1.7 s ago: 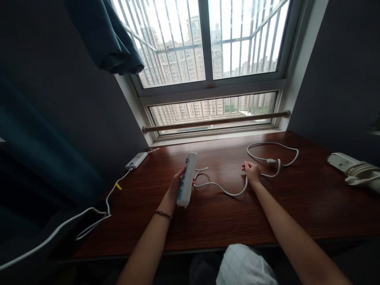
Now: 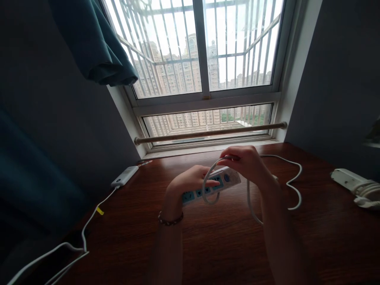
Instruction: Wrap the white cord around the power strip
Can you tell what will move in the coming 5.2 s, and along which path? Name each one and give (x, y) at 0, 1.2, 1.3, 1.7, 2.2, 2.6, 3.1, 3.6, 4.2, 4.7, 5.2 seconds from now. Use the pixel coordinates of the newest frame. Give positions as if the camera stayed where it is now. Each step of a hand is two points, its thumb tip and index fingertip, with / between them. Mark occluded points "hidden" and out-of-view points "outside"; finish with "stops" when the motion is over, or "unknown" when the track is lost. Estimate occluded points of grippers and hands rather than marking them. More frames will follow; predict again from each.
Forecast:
white power strip with blue sockets and cord: (211, 184) (196, 163) (197, 165) (205, 200) (206, 162) (201, 161) (203, 162) (204, 162) (202, 158) (214, 199) (210, 162)
left hand: (220, 186)/(216, 185) (201, 158)/(192, 152) (203, 160)/(196, 152) (206, 204)/(214, 190) (206, 159)/(201, 152) (204, 155)/(199, 150) (205, 155)/(201, 160) (208, 152)/(206, 157) (206, 154)/(198, 152) (214, 199)/(216, 196) (210, 158)/(205, 156)
right hand: (217, 161)/(222, 160) (225, 164)/(228, 167) (225, 164)/(229, 167) (214, 185)/(218, 175) unknown

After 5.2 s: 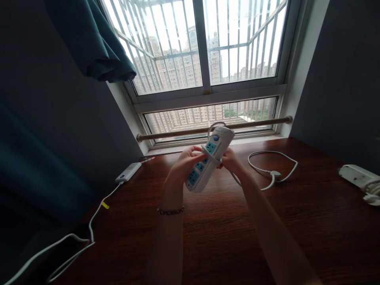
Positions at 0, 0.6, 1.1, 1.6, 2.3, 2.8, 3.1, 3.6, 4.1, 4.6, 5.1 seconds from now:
white power strip with blue sockets and cord: (210, 158) (201, 161) (217, 194) (218, 154) (210, 155) (204, 148) (204, 147) (204, 146) (204, 148) (204, 150) (216, 185)
left hand: (208, 155)/(205, 152) (203, 160)/(199, 156) (210, 198)/(220, 189) (214, 157)/(210, 145) (211, 153)/(210, 154) (200, 147)/(200, 149) (199, 147)/(201, 148) (199, 146)/(199, 148) (200, 146)/(205, 151) (202, 148)/(200, 148) (218, 182)/(217, 179)
right hand: (213, 157)/(211, 161) (214, 168)/(214, 167) (219, 174)/(216, 173) (217, 153)/(215, 156) (226, 164)/(227, 163) (219, 159)/(218, 155) (221, 159)/(217, 147) (222, 160)/(215, 151) (222, 156)/(215, 151) (221, 160)/(223, 163) (219, 180)/(220, 176)

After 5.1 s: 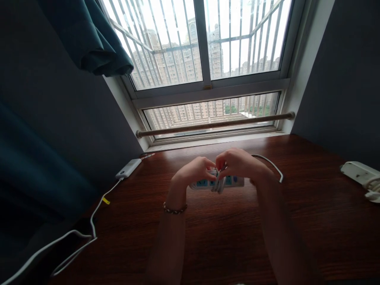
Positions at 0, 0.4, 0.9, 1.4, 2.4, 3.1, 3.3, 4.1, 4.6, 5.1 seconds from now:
white power strip with blue sockets and cord: (217, 182) (219, 194) (216, 152) (202, 152) (219, 203) (229, 195) (229, 187) (223, 134) (216, 132) (209, 133)
left hand: (219, 179)/(217, 176) (212, 196)/(216, 187) (207, 159)/(205, 148) (204, 152)/(195, 151) (200, 208)/(217, 192) (198, 199)/(216, 171) (198, 194)/(217, 167) (211, 138)/(226, 141) (203, 137)/(218, 140) (200, 136)/(214, 138)

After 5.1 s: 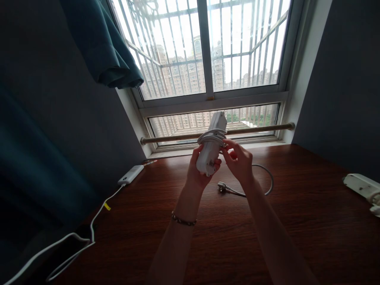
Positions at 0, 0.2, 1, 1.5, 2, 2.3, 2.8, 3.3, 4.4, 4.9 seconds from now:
white power strip with blue sockets and cord: (212, 142) (214, 143) (218, 143) (204, 138) (205, 141) (211, 145) (219, 141) (217, 141) (209, 180) (225, 224)
left hand: (203, 145)/(216, 147) (203, 145)/(217, 148) (208, 149)/(222, 151) (198, 146)/(210, 149) (210, 154)/(202, 151) (211, 160)/(201, 143) (214, 157)/(206, 139) (209, 158)/(202, 137) (201, 191)/(205, 176) (204, 227)/(215, 208)
right hand: (224, 150)/(223, 142) (226, 150)/(224, 142) (229, 150)/(225, 145) (223, 154)/(226, 140) (223, 162)/(226, 164) (221, 168)/(222, 168) (222, 156)/(226, 151) (232, 141)/(229, 152) (222, 187)/(218, 180) (212, 192)/(214, 188)

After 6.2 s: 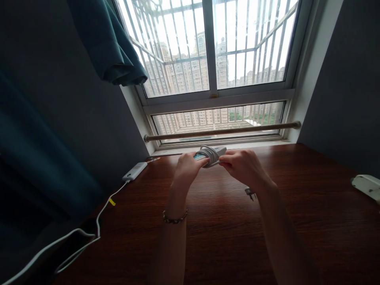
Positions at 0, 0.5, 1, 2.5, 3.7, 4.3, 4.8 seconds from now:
white power strip with blue sockets and cord: (208, 157) (220, 214) (217, 152) (220, 146) (219, 141) (222, 145) (221, 141)
left hand: (209, 158)/(204, 158) (206, 205)/(214, 195) (197, 152)/(205, 156) (217, 152)/(207, 143) (215, 155)/(221, 138) (222, 157)/(220, 141) (216, 152)/(202, 147)
right hand: (221, 162)/(223, 165) (221, 185)/(217, 187) (209, 157)/(206, 162) (228, 141)/(240, 134) (223, 145)/(225, 138) (228, 141)/(234, 130) (238, 140)/(244, 141)

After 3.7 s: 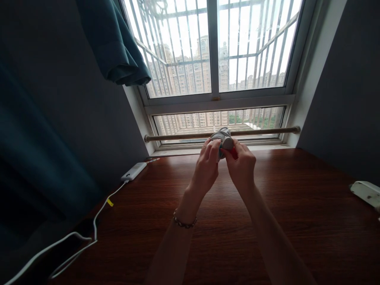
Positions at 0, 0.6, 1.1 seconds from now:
left hand: (217, 157)/(224, 141) (225, 160)/(223, 144) (217, 155)/(203, 149)
right hand: (225, 148)/(227, 141) (230, 144)/(237, 133) (240, 143)/(245, 144)

